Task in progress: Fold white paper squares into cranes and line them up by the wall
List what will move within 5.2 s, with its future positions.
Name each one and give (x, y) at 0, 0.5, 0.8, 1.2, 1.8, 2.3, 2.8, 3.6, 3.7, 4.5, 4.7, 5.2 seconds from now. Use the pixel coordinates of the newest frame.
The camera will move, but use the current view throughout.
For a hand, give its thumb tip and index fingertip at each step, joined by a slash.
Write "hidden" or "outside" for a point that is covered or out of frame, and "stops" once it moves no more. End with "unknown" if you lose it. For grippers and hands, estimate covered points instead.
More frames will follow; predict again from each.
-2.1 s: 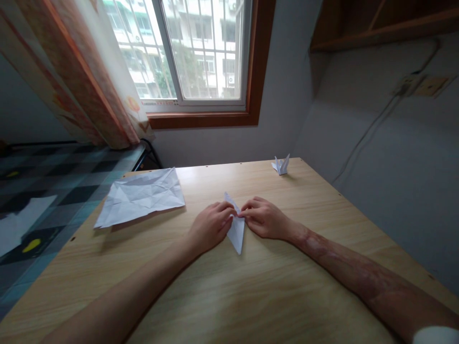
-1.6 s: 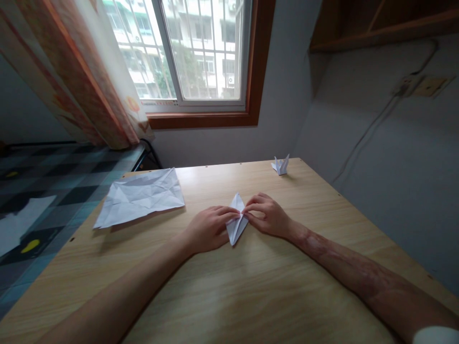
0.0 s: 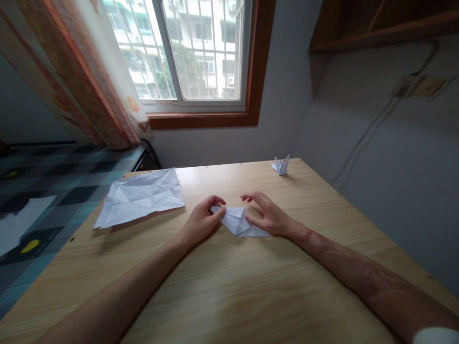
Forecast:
partly folded white origami paper: (237, 221) (242, 226) (243, 225) (242, 223) (241, 221) (242, 219) (243, 217) (243, 217) (244, 215) (236, 215) stops
left hand: (226, 209)/(225, 207) (237, 219)/(232, 206) (234, 222)/(236, 214) (230, 218)/(235, 217) (231, 218)/(238, 221) (233, 224)/(240, 228) (231, 226)/(237, 222) (229, 215)/(234, 216) (229, 215)/(234, 217) (240, 235)/(236, 219) (238, 230)/(234, 217) (239, 229)/(234, 220)
right hand: (248, 217)/(241, 199) (243, 221)/(245, 220) (251, 213)/(252, 216) (253, 212)/(249, 206) (257, 213)/(244, 201) (249, 212)/(247, 204) (249, 208)/(249, 205) (253, 202)/(253, 205) (256, 202)/(256, 210) (245, 230)/(233, 217) (244, 237)/(240, 226) (244, 235)/(241, 228)

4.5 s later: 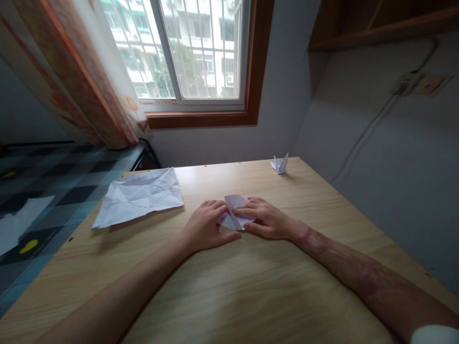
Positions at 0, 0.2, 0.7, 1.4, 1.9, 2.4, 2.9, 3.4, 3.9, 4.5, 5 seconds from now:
left hand: (239, 234)/(235, 217) (237, 229)/(233, 216) (238, 228)/(232, 219) (237, 234)/(236, 226) (238, 228)/(231, 223) (237, 226)/(233, 224) (237, 223)/(233, 224) (236, 219)/(236, 220) (233, 224)/(230, 223) (231, 218)/(223, 220) (231, 214)/(220, 226)
right hand: (244, 229)/(232, 216) (243, 236)/(239, 225) (243, 234)/(240, 227) (244, 241)/(238, 225) (246, 233)/(243, 225) (247, 231)/(238, 213) (244, 223)/(249, 227) (244, 222)/(251, 224) (247, 220)/(243, 215) (246, 212)/(250, 213) (244, 219)/(242, 211)

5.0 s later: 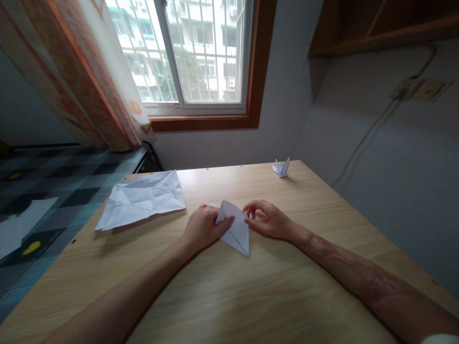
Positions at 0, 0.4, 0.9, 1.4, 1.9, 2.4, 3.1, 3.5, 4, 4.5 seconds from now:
left hand: (233, 218)/(222, 229) (234, 218)/(224, 227) (229, 212)/(219, 228) (226, 210)/(224, 214) (227, 206)/(218, 221) (229, 209)/(223, 222) (227, 215)/(224, 195) (229, 216)/(228, 218) (228, 221)/(228, 220) (232, 226)/(232, 226)
right hand: (247, 222)/(244, 214) (246, 230)/(239, 215) (246, 233)/(237, 207) (246, 239)/(233, 211) (247, 240)/(230, 215) (245, 239)/(229, 227) (246, 237)/(240, 234) (246, 247)/(240, 235) (248, 234)/(242, 230) (244, 230)/(244, 228)

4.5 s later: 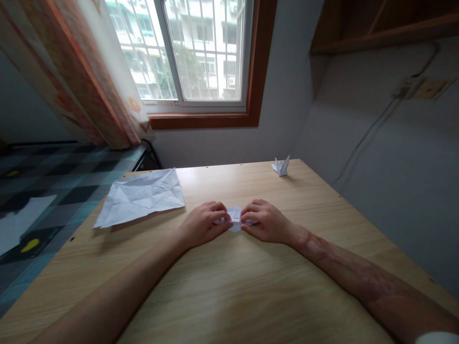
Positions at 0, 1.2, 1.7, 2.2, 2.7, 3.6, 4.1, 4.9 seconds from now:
left hand: (231, 224)/(230, 224) (230, 221)/(232, 212) (230, 222)/(232, 220) (231, 222)/(233, 219) (232, 225)/(236, 224) (227, 221)/(234, 217) (231, 217)/(232, 215) (231, 220)/(237, 222)
right hand: (243, 228)/(243, 226) (244, 222)/(236, 214) (244, 222)/(237, 219) (244, 221)/(238, 223) (243, 224)/(238, 226) (249, 223)/(237, 217) (252, 208)/(243, 204) (247, 210)/(245, 209)

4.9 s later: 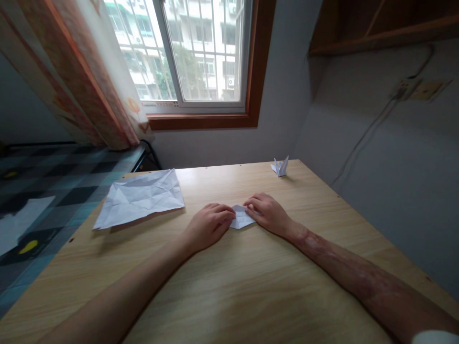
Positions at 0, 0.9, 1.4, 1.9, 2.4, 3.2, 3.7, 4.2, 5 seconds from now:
left hand: (230, 221)/(237, 222) (230, 218)/(232, 219) (231, 221)/(233, 222) (231, 221)/(235, 221) (233, 221)/(236, 221) (233, 222)/(237, 220) (232, 223)/(230, 218) (235, 228)/(229, 221) (236, 229)/(226, 222)
right hand: (246, 211)/(245, 210) (244, 217)/(246, 219) (245, 217)/(236, 208) (243, 222)/(238, 218) (242, 221)/(237, 220) (244, 222)/(237, 211) (242, 226)/(239, 222) (242, 217)/(243, 220) (242, 223)/(240, 219)

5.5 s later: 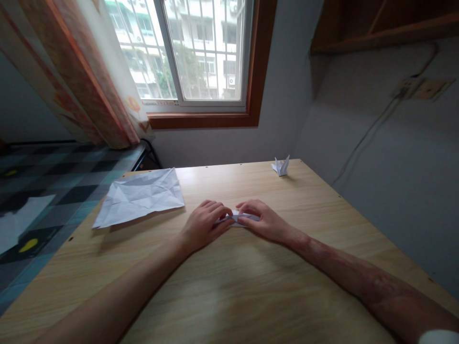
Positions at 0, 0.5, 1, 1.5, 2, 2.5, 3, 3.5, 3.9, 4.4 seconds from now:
partly folded white origami paper: (236, 218) (235, 214) (236, 218) (236, 219) (232, 205) (225, 201) (227, 201) (225, 203) stops
left hand: (233, 220)/(230, 219) (230, 220)/(230, 223) (233, 222)/(231, 218) (231, 219)/(231, 218) (232, 216)/(229, 206) (227, 205)/(225, 204) (225, 203)/(216, 201) (224, 201)/(218, 200) (225, 203)/(220, 201) (226, 203)/(222, 207)
right hand: (238, 221)/(240, 218) (242, 220)/(242, 220) (246, 219)/(243, 222) (241, 218)/(242, 221) (244, 208)/(243, 210) (229, 203)/(228, 206) (229, 200)/(226, 206) (227, 202)/(230, 202) (227, 203)/(232, 204) (227, 201)/(232, 205)

